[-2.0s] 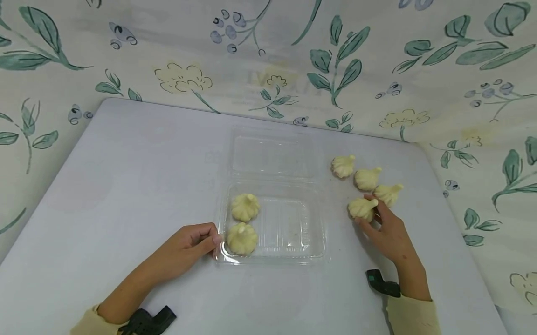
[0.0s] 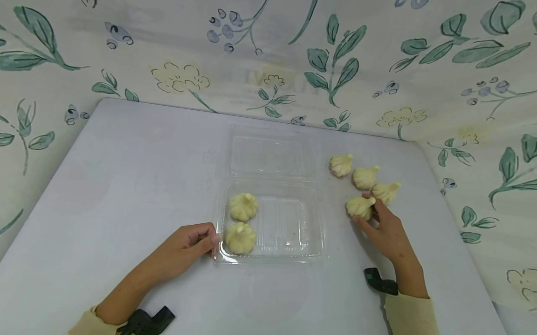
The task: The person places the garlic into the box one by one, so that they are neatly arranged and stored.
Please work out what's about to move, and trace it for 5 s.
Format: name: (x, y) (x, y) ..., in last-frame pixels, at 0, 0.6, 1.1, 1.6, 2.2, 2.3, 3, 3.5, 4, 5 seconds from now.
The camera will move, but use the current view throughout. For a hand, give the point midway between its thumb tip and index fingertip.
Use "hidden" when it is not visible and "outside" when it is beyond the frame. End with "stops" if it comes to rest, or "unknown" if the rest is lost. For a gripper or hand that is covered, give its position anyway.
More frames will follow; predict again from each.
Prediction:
garlic bulb: (358, 207) (358, 208) (359, 208) (359, 208) (357, 207) (355, 206) (329, 209) (308, 208) (287, 206) (272, 205)
right hand: (353, 207) (353, 207) (353, 207) (354, 207) (352, 207) (349, 207) (324, 210) (303, 209) (284, 207) (270, 206)

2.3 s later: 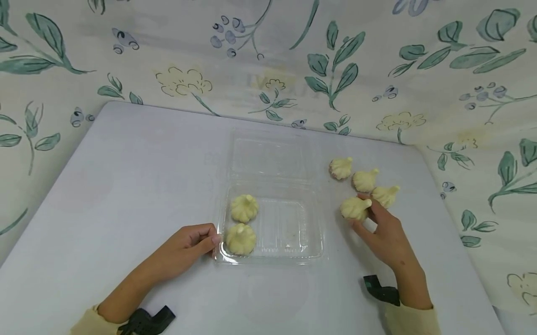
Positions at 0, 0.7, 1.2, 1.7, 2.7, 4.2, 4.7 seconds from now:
garlic bulb: (354, 208) (329, 211) (307, 210) (287, 208) (272, 207) stops
right hand: (348, 209) (323, 212) (302, 210) (284, 209) (270, 208) stops

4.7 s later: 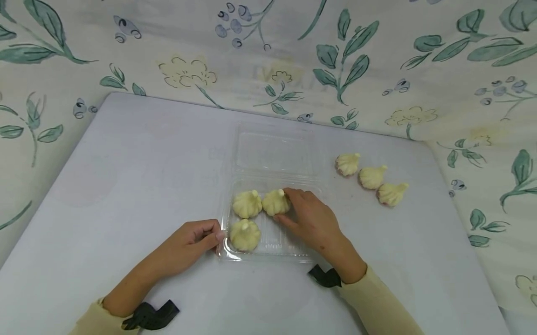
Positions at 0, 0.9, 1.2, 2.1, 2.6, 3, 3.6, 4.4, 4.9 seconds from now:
right hand: (275, 206) (275, 204) (276, 204) (291, 199) (298, 196) (303, 200) unknown

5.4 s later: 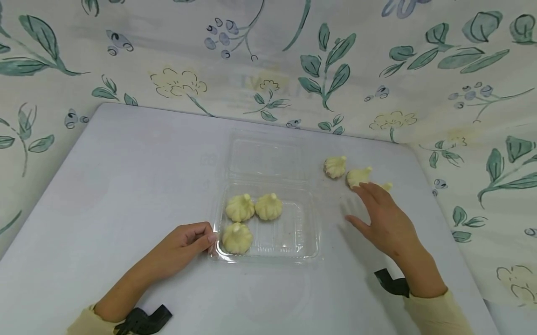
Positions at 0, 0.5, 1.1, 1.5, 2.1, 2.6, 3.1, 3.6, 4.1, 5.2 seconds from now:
right hand: (347, 205) (365, 198) (375, 191) (378, 186) (378, 188) stops

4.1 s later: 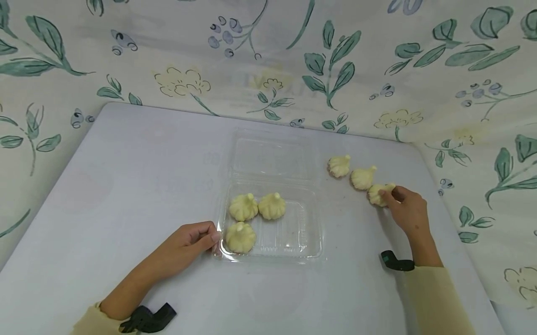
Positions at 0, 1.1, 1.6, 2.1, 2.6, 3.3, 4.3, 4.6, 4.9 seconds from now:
garlic bulb: (380, 195) (381, 197) (378, 196) (359, 198) (331, 205) (291, 232) (279, 237) (274, 239) (273, 240)
right hand: (381, 189) (383, 191) (378, 190) (359, 192) (330, 203) (286, 231) (271, 236) (267, 236) (265, 237)

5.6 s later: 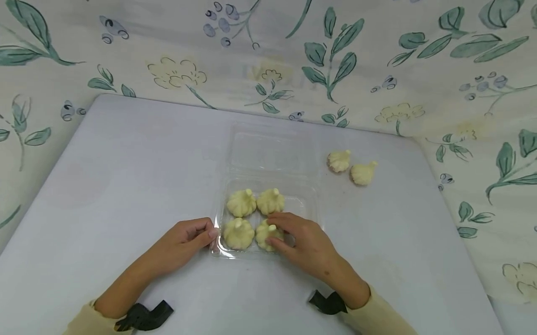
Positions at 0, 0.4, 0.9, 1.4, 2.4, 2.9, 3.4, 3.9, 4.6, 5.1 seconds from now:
right hand: (260, 231) (261, 230) (263, 229) (266, 228) (281, 219) (287, 215) (305, 207) (328, 197) (351, 181) (363, 171)

